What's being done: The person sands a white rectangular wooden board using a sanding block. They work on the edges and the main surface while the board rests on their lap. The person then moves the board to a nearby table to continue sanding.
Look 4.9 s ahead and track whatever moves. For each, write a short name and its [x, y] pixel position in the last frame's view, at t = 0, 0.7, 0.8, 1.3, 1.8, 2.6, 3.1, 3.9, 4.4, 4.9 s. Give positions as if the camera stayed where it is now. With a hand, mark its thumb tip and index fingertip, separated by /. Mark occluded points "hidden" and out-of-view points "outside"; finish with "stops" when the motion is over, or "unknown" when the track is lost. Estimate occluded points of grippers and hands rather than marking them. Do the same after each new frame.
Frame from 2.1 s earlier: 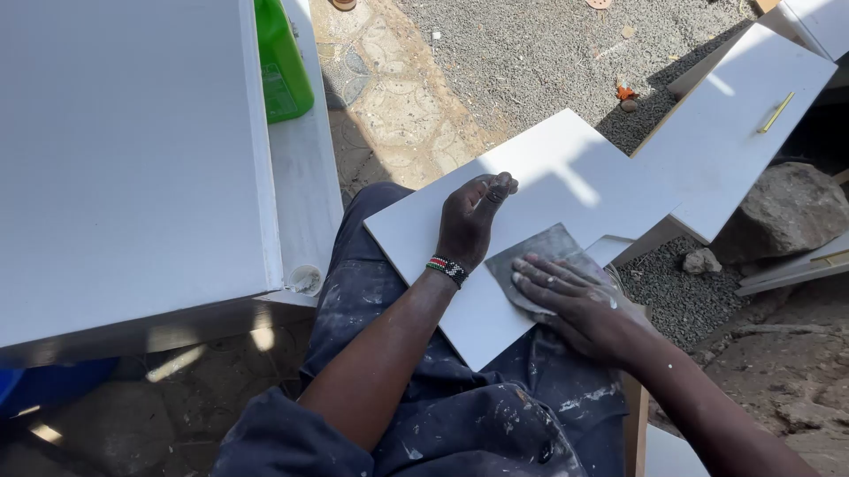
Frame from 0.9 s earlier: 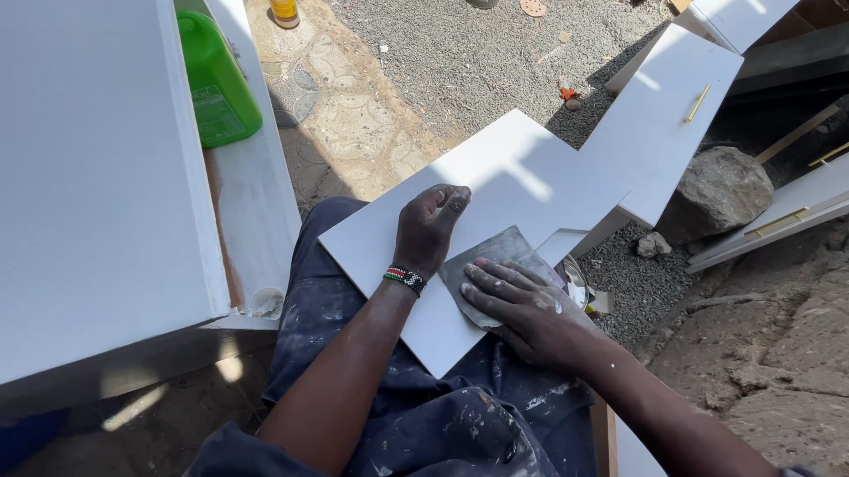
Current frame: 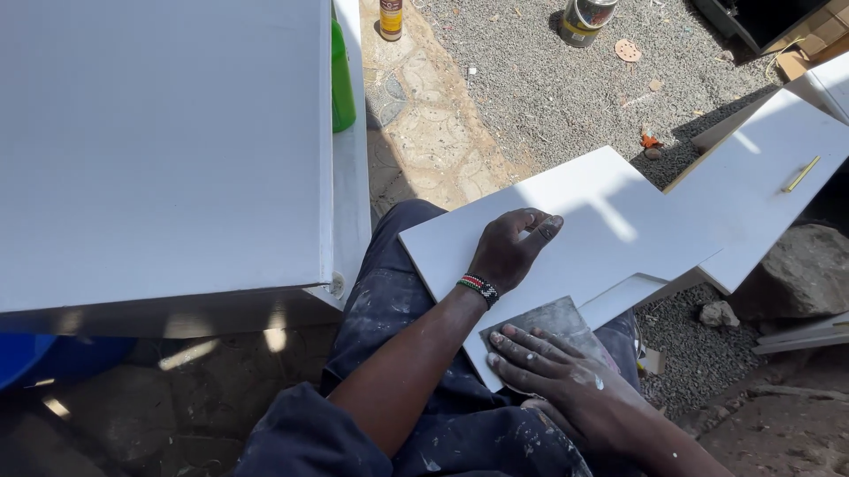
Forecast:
white rectangular wooden board: [554, 254] [547, 257] [549, 256] [550, 257] [547, 253] [550, 245] [549, 249] [531, 256] [539, 235] [559, 229]
folded gray sandpaper: [547, 342] [705, 282] [730, 301] [646, 354] [656, 352] [639, 324] [622, 342] [689, 374] [649, 347] [614, 312]
left hand: [557, 219]/[546, 239] [555, 231]/[558, 232] [561, 244]/[563, 243] [584, 277]/[584, 270] [616, 296]/[620, 277] [602, 261]/[595, 259] [592, 271]/[590, 266] [569, 340]/[605, 283] [591, 320]/[607, 267] [578, 274]/[591, 247]
right hand: [524, 404]/[488, 359] [724, 253]/[712, 253] [776, 273]/[761, 282] [627, 319]/[638, 324] [647, 328]/[646, 317] [603, 295]/[637, 304] [594, 311]/[625, 322] [700, 346]/[684, 327] [630, 313]/[630, 309] [590, 280]/[605, 287]

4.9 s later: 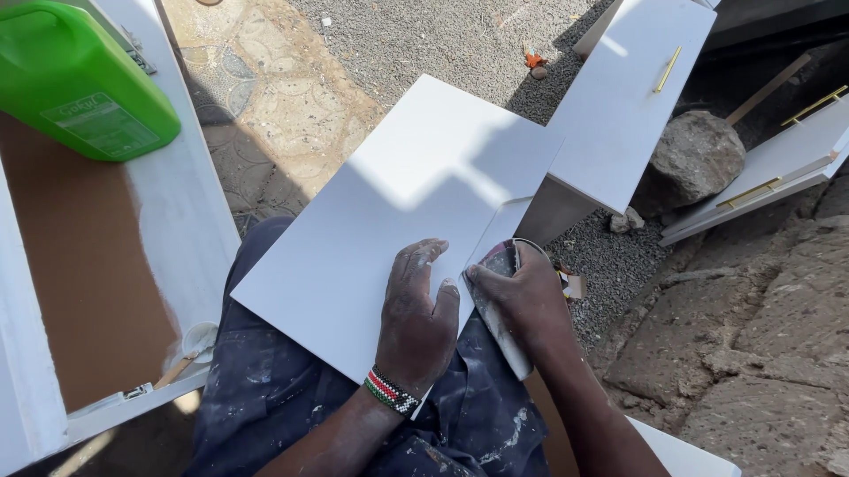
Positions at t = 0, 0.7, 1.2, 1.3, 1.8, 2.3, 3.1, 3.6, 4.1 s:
white rectangular wooden board: [409, 232] [405, 235] [421, 223] [424, 220] [440, 196] [431, 217] [408, 213] [399, 217] [396, 226]
folded gray sandpaper: [499, 299] [497, 320] [552, 325] [586, 281] [511, 296] [549, 305] [548, 325] [493, 315] [494, 313]
left hand: [441, 281]/[450, 243] [440, 288]/[443, 249] [437, 285]/[441, 248] [436, 282]/[439, 246] [443, 274]/[454, 248] [473, 319]/[468, 284] [475, 313]/[457, 332] [428, 267]/[437, 261] [428, 282]/[440, 256]
right hand: [466, 272]/[487, 271] [467, 294]/[476, 285] [550, 292]/[550, 278] [586, 273]/[591, 258] [490, 318]/[504, 277] [536, 312]/[536, 274] [551, 286]/[539, 277] [487, 297]/[511, 289] [493, 310]/[494, 307]

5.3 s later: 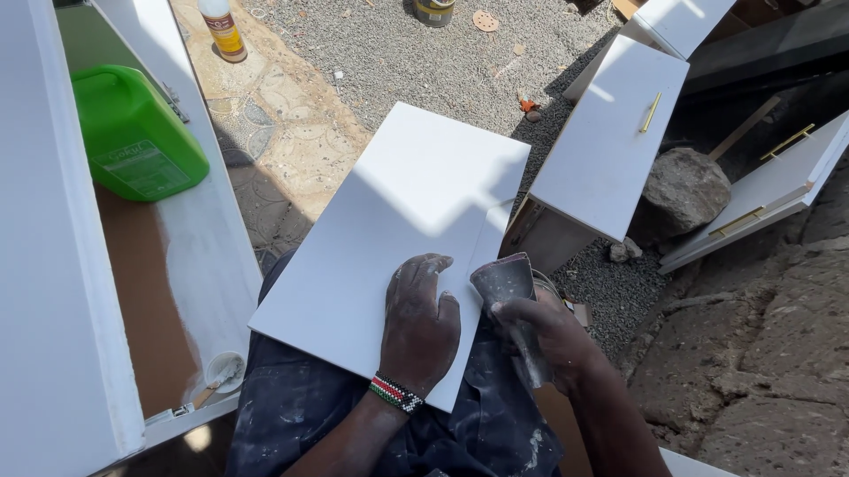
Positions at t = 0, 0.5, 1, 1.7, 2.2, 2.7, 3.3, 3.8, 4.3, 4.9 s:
white rectangular wooden board: [403, 244] [403, 244] [403, 243] [404, 241] [417, 236] [437, 230] [443, 231] [439, 238] [427, 243] [424, 244]
folded gray sandpaper: [509, 302] [509, 311] [512, 322] [513, 321] [506, 309] [553, 308] [522, 307] [544, 314] [513, 294] [503, 282]
left hand: [441, 299]/[451, 264] [442, 303]/[451, 267] [439, 305]/[449, 267] [440, 301]/[452, 266] [437, 299]/[450, 264] [444, 294]/[462, 261] [498, 319]/[497, 321] [485, 298]/[480, 305] [466, 296]/[468, 271] [465, 296]/[470, 276]
right hand: [497, 307]/[492, 303] [485, 332]/[495, 310] [511, 326]/[491, 348] [504, 330]/[503, 334] [495, 319]/[495, 324] [539, 321]/[537, 308] [507, 329]/[508, 280] [555, 310]/[547, 298] [488, 290]/[511, 292] [484, 285]/[492, 289]

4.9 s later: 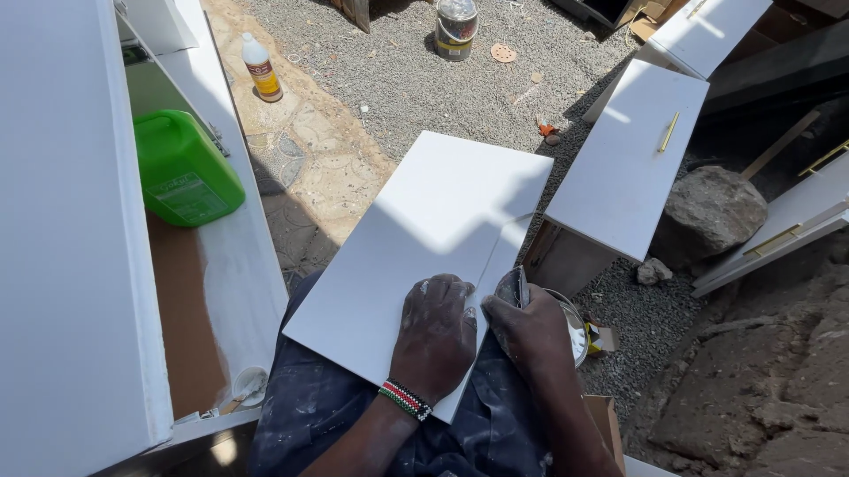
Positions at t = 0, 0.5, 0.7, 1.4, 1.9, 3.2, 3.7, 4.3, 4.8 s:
folded gray sandpaper: [508, 299] [512, 314] [504, 302] [509, 346] [522, 310] [505, 283] [495, 275] [512, 339] [537, 360]
left hand: [469, 312]/[474, 293] [463, 303]/[468, 289] [466, 303]/[472, 289] [460, 308]/[468, 276] stops
right hand: [489, 302]/[498, 307] [479, 316]/[505, 328] [477, 299]/[503, 309] [484, 357]/[476, 301] [501, 299]/[507, 289] [482, 292]/[496, 300] [475, 290]/[487, 298] [483, 341]/[472, 326] [508, 354]/[499, 348]

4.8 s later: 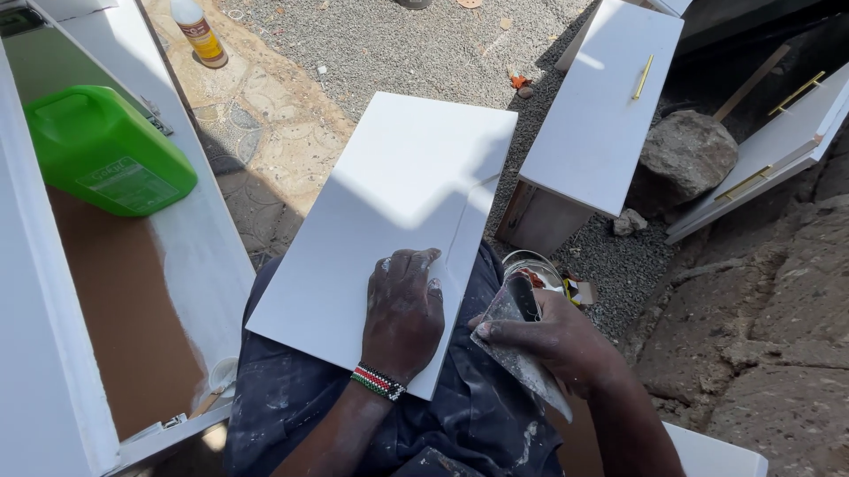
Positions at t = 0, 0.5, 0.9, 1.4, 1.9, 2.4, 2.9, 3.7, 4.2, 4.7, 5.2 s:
white rectangular wooden board: [395, 232] [393, 232] [391, 230] [392, 231] [392, 230] [392, 232] [387, 230] [391, 227] [408, 216] [418, 208] [413, 205]
folded gray sandpaper: [513, 334] [483, 269] [482, 257] [483, 282] [482, 272] [476, 261] [492, 247] [476, 264] [509, 303] [534, 297] [489, 281]
left hand: [431, 285]/[437, 254] [431, 281]/[439, 254] [431, 279]/[438, 257] [431, 281]/[440, 257] [433, 280]/[440, 257] [435, 280]/[441, 259] [433, 277]/[437, 256] [428, 276]/[438, 254] [430, 275]/[441, 248] [432, 268]/[442, 247] [435, 266]/[440, 242]
right hand: [482, 331]/[474, 323] [457, 266]/[478, 271] [451, 261]/[471, 264] [453, 283]/[475, 286] [453, 278]/[474, 282] [451, 265]/[471, 270] [459, 242]/[479, 247] [443, 268]/[465, 275] [483, 298]/[466, 263] [514, 285]/[521, 291] [463, 274]/[469, 276]

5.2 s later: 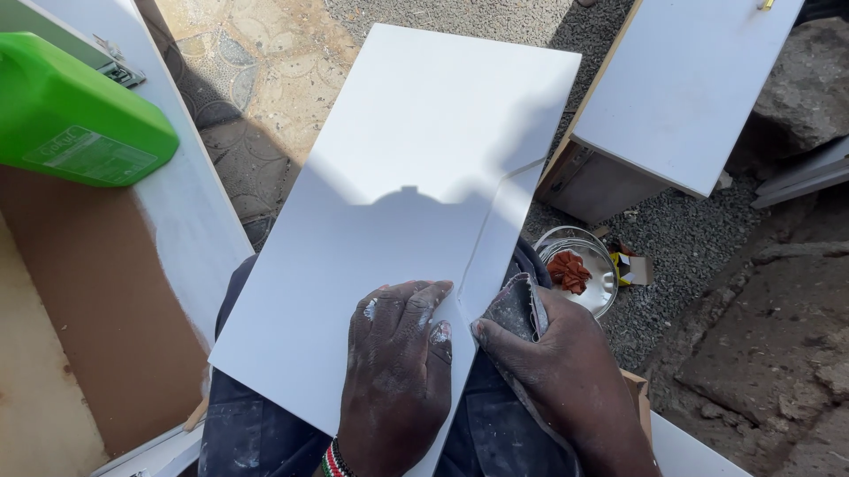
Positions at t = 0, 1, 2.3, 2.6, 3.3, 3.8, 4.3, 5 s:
white rectangular wooden board: [409, 228] [366, 261] [367, 244] [369, 243] [350, 280] [344, 280] [346, 280] [351, 277]
folded gray sandpaper: [517, 329] [504, 331] [528, 333] [512, 259] [503, 305] [502, 318] [505, 331] [514, 237]
left hand: [438, 324]/[447, 284] [469, 380]/[451, 292] [469, 382]/[448, 281] [470, 384]/[452, 283] [469, 378]/[445, 301] [469, 375]/[444, 300] [471, 372]/[446, 299] [476, 372]/[452, 300]
right hand: [481, 322]/[491, 313] [472, 326]/[475, 330] [492, 344]/[502, 345] [474, 261]/[497, 253] [458, 311]/[473, 292] [446, 321]/[484, 312] [447, 333]/[490, 325] [520, 263]/[494, 222]

